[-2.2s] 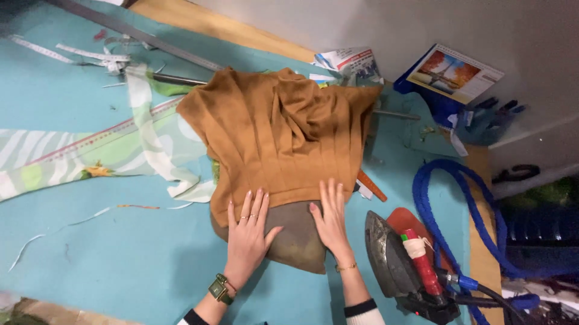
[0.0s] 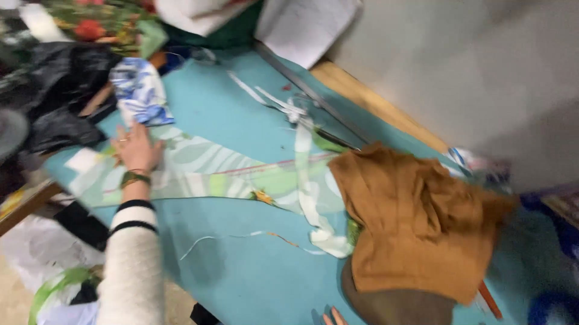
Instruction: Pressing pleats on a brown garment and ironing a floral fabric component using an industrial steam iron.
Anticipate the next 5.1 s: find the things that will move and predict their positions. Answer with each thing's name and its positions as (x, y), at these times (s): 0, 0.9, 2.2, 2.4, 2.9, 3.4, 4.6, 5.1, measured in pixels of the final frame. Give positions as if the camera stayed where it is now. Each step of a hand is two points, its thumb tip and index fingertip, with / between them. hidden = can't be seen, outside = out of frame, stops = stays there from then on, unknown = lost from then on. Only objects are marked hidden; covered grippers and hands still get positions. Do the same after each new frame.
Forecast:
blue and white floral cloth: (140, 92) outside outside outside outside outside outside outside
left hand: (165, 142)/(145, 125) outside (358, 296)/(351, 304) (334, 306)/(326, 285) (343, 310)/(335, 306) outside/(361, 273) outside (404, 295)/(408, 303)

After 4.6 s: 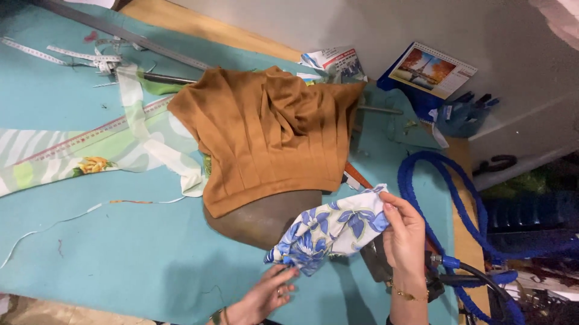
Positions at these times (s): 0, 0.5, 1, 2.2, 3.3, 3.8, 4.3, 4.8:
blue and white floral cloth: (330, 230) (314, 214) (295, 217) (275, 170) (243, 161) stops
steam iron with red handle and blue hose: (398, 262) (398, 262) (398, 262) (398, 262) (354, 215) (261, 186) (312, 185) (280, 191)
left hand: (294, 270)/(290, 268) (236, 206)/(247, 212) (243, 241)/(246, 234) (268, 216)/(265, 194) (252, 234)/(234, 201) (235, 235)/(216, 215) (198, 230)/(192, 220) (201, 205)/(198, 207)
right hand: (387, 205)/(382, 196) (402, 201)/(400, 192) (388, 229)/(384, 226) (302, 194)/(301, 170) (356, 208)/(360, 203) (252, 199)/(268, 182) (307, 189)/(321, 179) (274, 210)/(279, 184)

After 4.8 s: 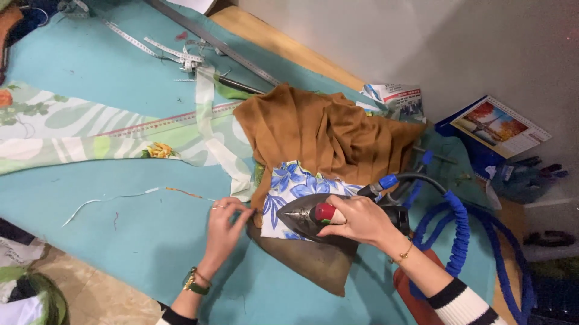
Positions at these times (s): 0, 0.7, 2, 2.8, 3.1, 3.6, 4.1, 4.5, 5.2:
blue and white floral cloth: (303, 191) (303, 191) (303, 191) (303, 191) (303, 191) (303, 191) (303, 191) (303, 191) (336, 197)
steam iron with red handle and blue hose: (337, 219) (347, 214) (329, 206) (339, 205) (352, 204) (331, 211) (358, 216) (435, 278) (458, 316)
small black fabric scrap: (256, 218) (181, 178) stops
left hand: (247, 210)/(244, 211) (219, 191)/(212, 185) (238, 196)/(235, 189) (223, 198)/(222, 190) (189, 213)/(186, 205) (243, 208)/(241, 200) (275, 221)/(275, 211) (292, 244)/(301, 227) (301, 194)/(300, 197)
right hand: (319, 234)/(328, 208) (329, 223)/(343, 206) (297, 222)/(323, 210) (309, 220)/(335, 207) (329, 218)/(354, 201) (298, 231)/(324, 214) (324, 231)/(349, 214) (422, 265)/(429, 259) (451, 296)/(460, 298)

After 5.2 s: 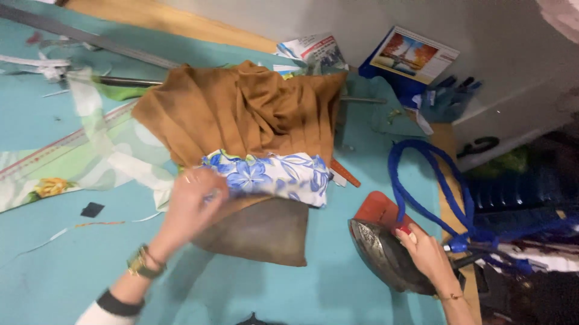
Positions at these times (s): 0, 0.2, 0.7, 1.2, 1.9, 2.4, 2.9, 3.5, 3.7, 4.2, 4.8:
brown pleated garment: (246, 126) (246, 126) (246, 126) (246, 126) (244, 139) stops
blue and white floral cloth: (267, 178) (178, 135) (48, 143) stops
steam iron with red handle and blue hose: (400, 255) (393, 253) (383, 252) stops
left hand: (221, 189)/(223, 192) (100, 105)/(103, 102) (220, 220)/(207, 189) (192, 244)/(181, 226) (197, 220)/(197, 215) (185, 241)/(194, 223) (187, 246)/(198, 227) (208, 226)/(198, 212) stops
right hand: (399, 234)/(408, 231) (388, 231)/(397, 238) (328, 226)/(334, 199) (227, 226)/(220, 197) (212, 213)/(209, 210) (228, 231)/(219, 207) (226, 234)/(220, 205) (209, 208)/(219, 211) (208, 208)/(216, 211) (221, 198)/(218, 195) (213, 211)/(213, 212)

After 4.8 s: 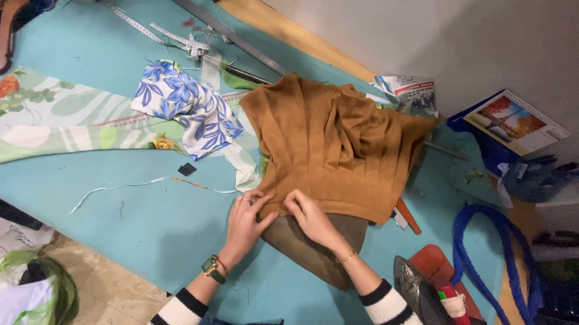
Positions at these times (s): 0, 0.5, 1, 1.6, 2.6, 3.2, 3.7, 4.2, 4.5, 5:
brown pleated garment: (333, 151) (333, 151) (333, 151) (331, 151) (293, 165) (281, 187) (293, 188) (373, 47) (342, 107) (327, 136)
left hand: (277, 214)/(272, 197) (281, 213)/(280, 197) (251, 196)/(252, 198) (344, 214)/(353, 196) (242, 182)/(257, 159) (256, 192)/(260, 187) (269, 180)/(265, 183) unknown
right hand: (288, 204)/(287, 205) (335, 227)/(333, 229) (349, 241)/(347, 239) (381, 220)/(388, 204) (369, 208)/(364, 189) (357, 216)/(358, 205) (387, 200)/(384, 196) (572, 12)/outside (407, 172)/(408, 163) (379, 207)/(378, 204)

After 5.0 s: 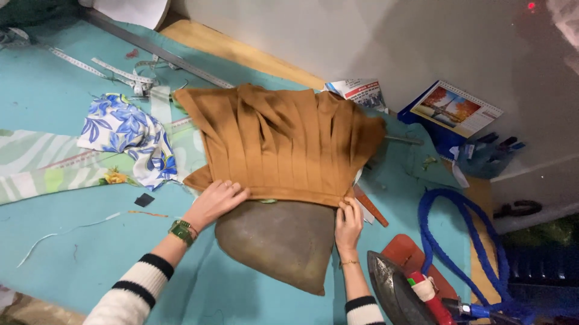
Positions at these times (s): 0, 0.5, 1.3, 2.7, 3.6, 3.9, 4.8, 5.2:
brown pleated garment: (280, 146) (276, 169) stops
left hand: (240, 191)/(243, 196) (239, 256)/(247, 229) (306, 260)/(309, 222) (226, 249)/(227, 240) (277, 251)/(265, 244) (314, 209)/(324, 198) (315, 241)/(314, 212) (155, 154)/(122, 151)
right hand: (342, 207)/(340, 204) (341, 241)/(338, 230) (329, 213)/(325, 202) (312, 233)/(312, 211) (312, 232)/(325, 205) (305, 253)/(312, 228) (320, 252)/(334, 228) (327, 254)/(338, 233)

